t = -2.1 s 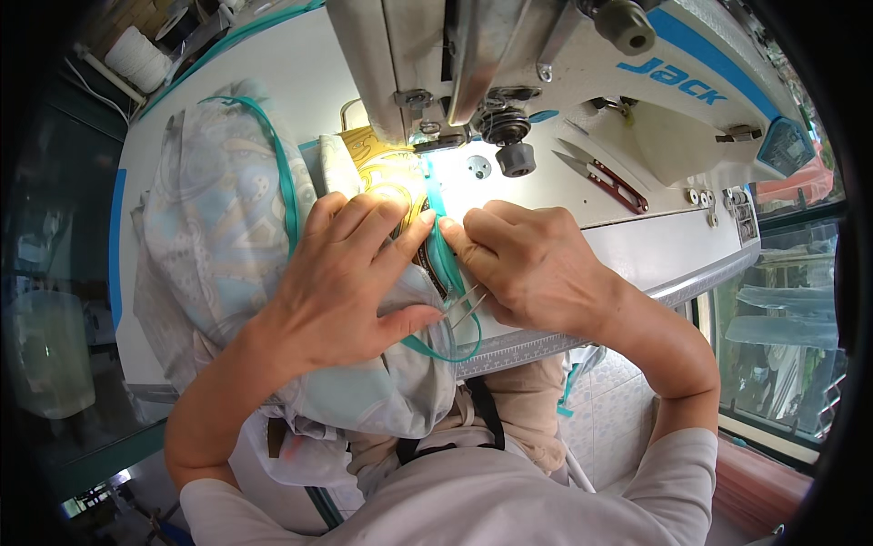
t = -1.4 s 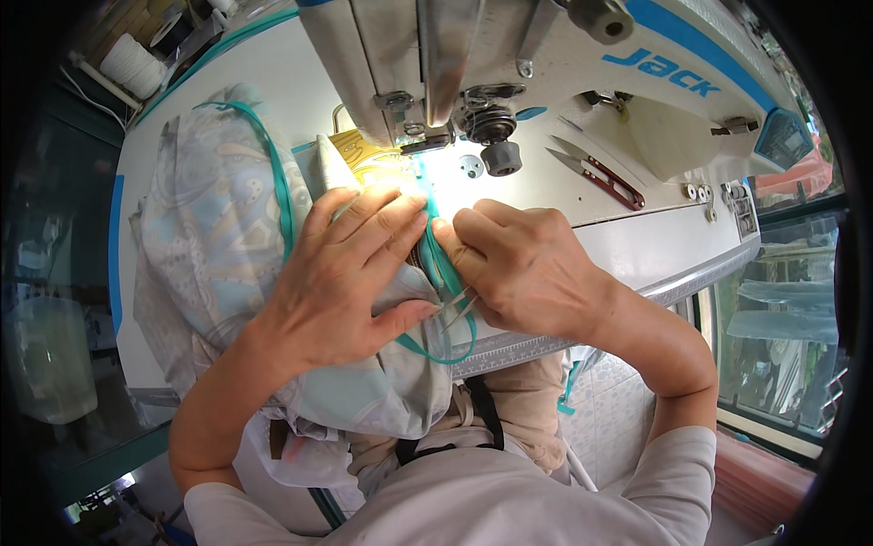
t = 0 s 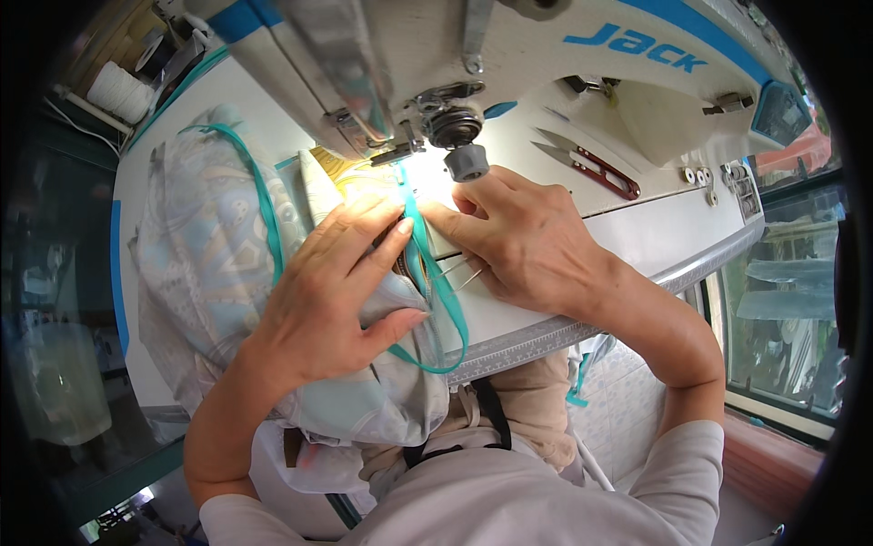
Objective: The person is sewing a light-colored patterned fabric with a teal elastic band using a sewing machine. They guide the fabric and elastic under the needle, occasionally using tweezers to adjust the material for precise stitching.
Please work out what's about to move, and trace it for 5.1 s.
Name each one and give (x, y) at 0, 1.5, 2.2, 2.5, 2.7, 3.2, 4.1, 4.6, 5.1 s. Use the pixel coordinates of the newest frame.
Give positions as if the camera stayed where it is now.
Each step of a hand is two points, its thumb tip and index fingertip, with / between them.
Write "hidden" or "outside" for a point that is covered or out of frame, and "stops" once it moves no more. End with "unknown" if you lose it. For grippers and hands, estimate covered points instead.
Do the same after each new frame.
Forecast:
light patterned fabric: (259, 270) (260, 272) (268, 286) (272, 282) stops
teal elastic band: (427, 257) (433, 239) (423, 248) (425, 248) (423, 247) (430, 261) (427, 252) (433, 257) (429, 263)
metal tweezers: (472, 269) (482, 258) (464, 344) (455, 337) (453, 337) (476, 279) (469, 294) (469, 333) (447, 311)
left hand: (405, 315)/(407, 225) (412, 291)/(410, 202) (411, 337)/(421, 281) (408, 338)/(418, 282) (405, 338)/(417, 281) (411, 340)/(418, 283) (405, 309)/(408, 248) (411, 303)/(415, 253) (401, 307)/(412, 259)
right hand: (470, 243)/(439, 211) (485, 229)/(445, 205) (458, 303)/(425, 278) (454, 306)/(428, 278) (453, 304)/(427, 275) (475, 250)/(436, 225) (465, 266)/(437, 226) (466, 296)/(432, 248) (457, 276)/(444, 254)

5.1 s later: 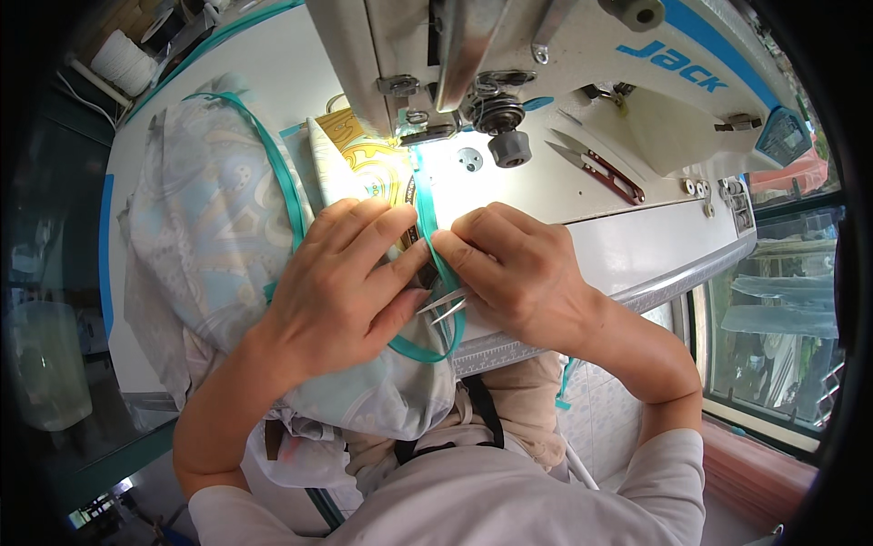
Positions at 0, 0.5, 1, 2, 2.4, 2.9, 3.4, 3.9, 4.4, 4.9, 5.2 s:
light patterned fabric: (267, 259) (267, 258) (266, 256) (260, 255) (261, 253) (259, 255) (264, 255) (260, 246) (254, 242) (251, 258) (254, 259)
teal elastic band: (436, 253) (437, 250) (440, 243) (442, 242) (441, 242) (441, 243) (445, 245) (443, 228) (443, 209) (456, 283) (457, 285)
metal tweezers: (453, 302) (454, 300) (479, 268) (480, 279) (483, 279) (482, 277) (481, 277) (480, 254) (481, 227) (504, 338) (495, 330)
left hand: (404, 296)/(419, 247) (401, 296)/(416, 250) (410, 296)/(421, 250) (411, 291)/(420, 211) (408, 287)/(421, 208) (405, 285)/(421, 210) (410, 288)/(425, 208) (412, 268)/(420, 191) (380, 218)/(396, 180) (362, 233)/(379, 219) (387, 244)/(413, 240)
right hand: (463, 267)/(454, 244) (465, 265)/(453, 239) (480, 243)/(449, 208) (475, 249)/(441, 205) (480, 251)/(441, 207) (479, 251)/(438, 205) (481, 250)/(436, 203) (486, 234)/(436, 184) (491, 204)/(459, 173) (486, 303)/(462, 281) (494, 297)/(466, 278)

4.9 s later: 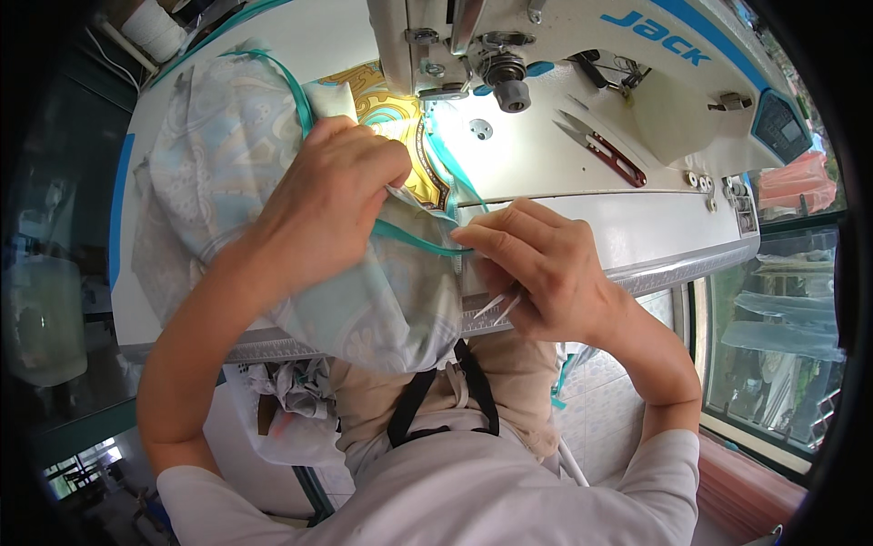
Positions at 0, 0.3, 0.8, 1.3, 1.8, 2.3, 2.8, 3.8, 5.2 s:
light patterned fabric: (266, 202) (269, 204) (273, 203) (281, 197) stops
teal elastic band: (461, 243) (462, 247) (451, 247) (462, 243) (466, 243) (475, 186) (478, 195) (448, 202) (449, 207)
metal tweezers: (505, 300) (497, 294) (496, 287) (506, 284) (505, 282) (502, 284) (493, 246) (457, 273) (485, 234)
left hand: (374, 192)/(392, 177) (398, 203)/(422, 200) (390, 204)/(412, 201) (398, 209)/(422, 201) (392, 197)/(420, 195) (413, 277)/(440, 217) (418, 287)/(441, 217) (413, 284)/(439, 218) (412, 286)/(436, 226)
right hand: (489, 267)/(466, 238) (497, 263)/(471, 238) (500, 264)/(450, 235) (499, 256)/(472, 225) (505, 259)/(476, 228) (502, 257)/(471, 226) (471, 229)/(492, 199) (466, 244)/(467, 238) (484, 205)/(460, 177)

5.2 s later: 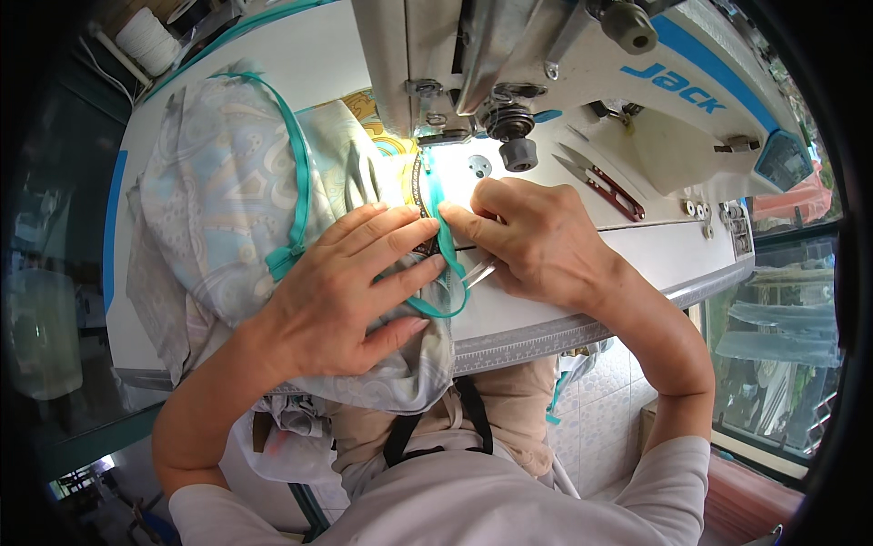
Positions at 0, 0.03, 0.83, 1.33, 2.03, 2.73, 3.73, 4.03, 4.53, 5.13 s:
light patterned fabric: (278, 235) (278, 234) (277, 235) (278, 233) (277, 234) (275, 231) (268, 215) (271, 213) (273, 218) (274, 221)
teal elastic band: (446, 246) (446, 245) (445, 240) (448, 242) (449, 245) (448, 241) (453, 216) (453, 222) (454, 225) (459, 233)
metal tweezers: (482, 272) (482, 273) (479, 288) (479, 289) (483, 288) (483, 283) (472, 249) (509, 270) (487, 278) (483, 272)
left hand: (408, 324)/(433, 265) (409, 325)/(433, 265) (439, 287)/(426, 213) (429, 284)/(424, 214) (414, 283)/(430, 209) (414, 276)/(431, 203) (408, 238)/(423, 189) (406, 276)/(425, 219) (404, 283)/(423, 208) (407, 245)/(407, 233)
right hand: (481, 242)/(457, 215) (481, 244)/(458, 217) (479, 255)/(474, 237) (479, 257)/(481, 243) (485, 261)/(451, 211) (486, 257)/(450, 206) (484, 222)/(446, 177) (480, 245)/(462, 207) (472, 230)/(465, 216) (485, 242)/(474, 224)

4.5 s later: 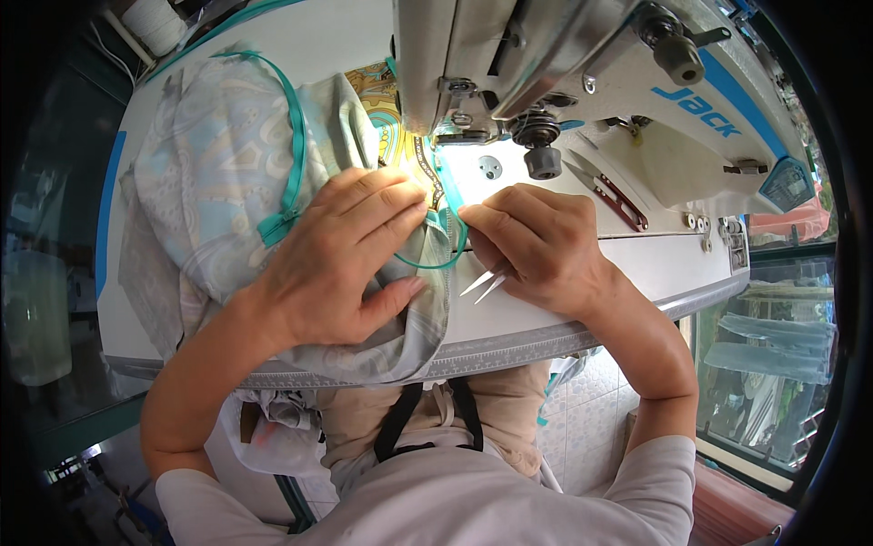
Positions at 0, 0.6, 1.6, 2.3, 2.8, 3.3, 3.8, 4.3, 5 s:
teal elastic band: (461, 225) (465, 233) (453, 227) (448, 234) (444, 233) (449, 232) (447, 234) (449, 232) (450, 224)
metal tweezers: (491, 280) (486, 273) (480, 278) (471, 282) (465, 280) (484, 278) (480, 279) (483, 280) (478, 271)
left hand: (407, 281)/(430, 206) (411, 242)/(413, 231) (391, 249)/(437, 208) (411, 272)/(431, 220) (416, 272)/(433, 218) (421, 273)/(438, 217) (417, 269)/(436, 200) (422, 271)/(439, 199) (420, 261)/(439, 190)
right hand: (478, 231)/(473, 216) (489, 243)/(481, 224) (474, 240)/(479, 234) (468, 236)/(475, 236) (464, 240)/(469, 236) (486, 248)/(458, 212) (483, 246)/(465, 215) (489, 251)/(452, 207) (489, 246)/(451, 196)

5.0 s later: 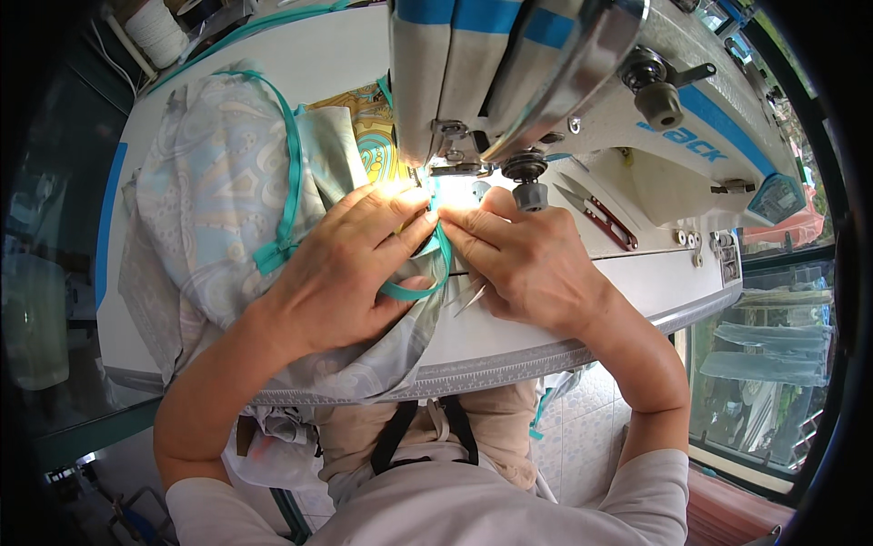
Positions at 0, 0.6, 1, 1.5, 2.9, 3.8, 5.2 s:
teal elastic band: (445, 248) (442, 234) (428, 219) (440, 236) (443, 244) stops
metal tweezers: (472, 293) (470, 279) (501, 293) (482, 298) (486, 309) (486, 307) (474, 308)
left hand: (416, 284)/(434, 215) (401, 254)/(425, 211) (364, 201)/(380, 192) (364, 227)/(409, 196) (398, 283)/(434, 251) (390, 293)/(427, 248) (399, 297)/(436, 241)
right hand: (483, 269)/(446, 221) (482, 253)/(450, 212) (498, 266)/(462, 243) (474, 278)/(449, 254) (482, 288)/(466, 266) (466, 277)/(457, 248) (474, 274)/(460, 253)

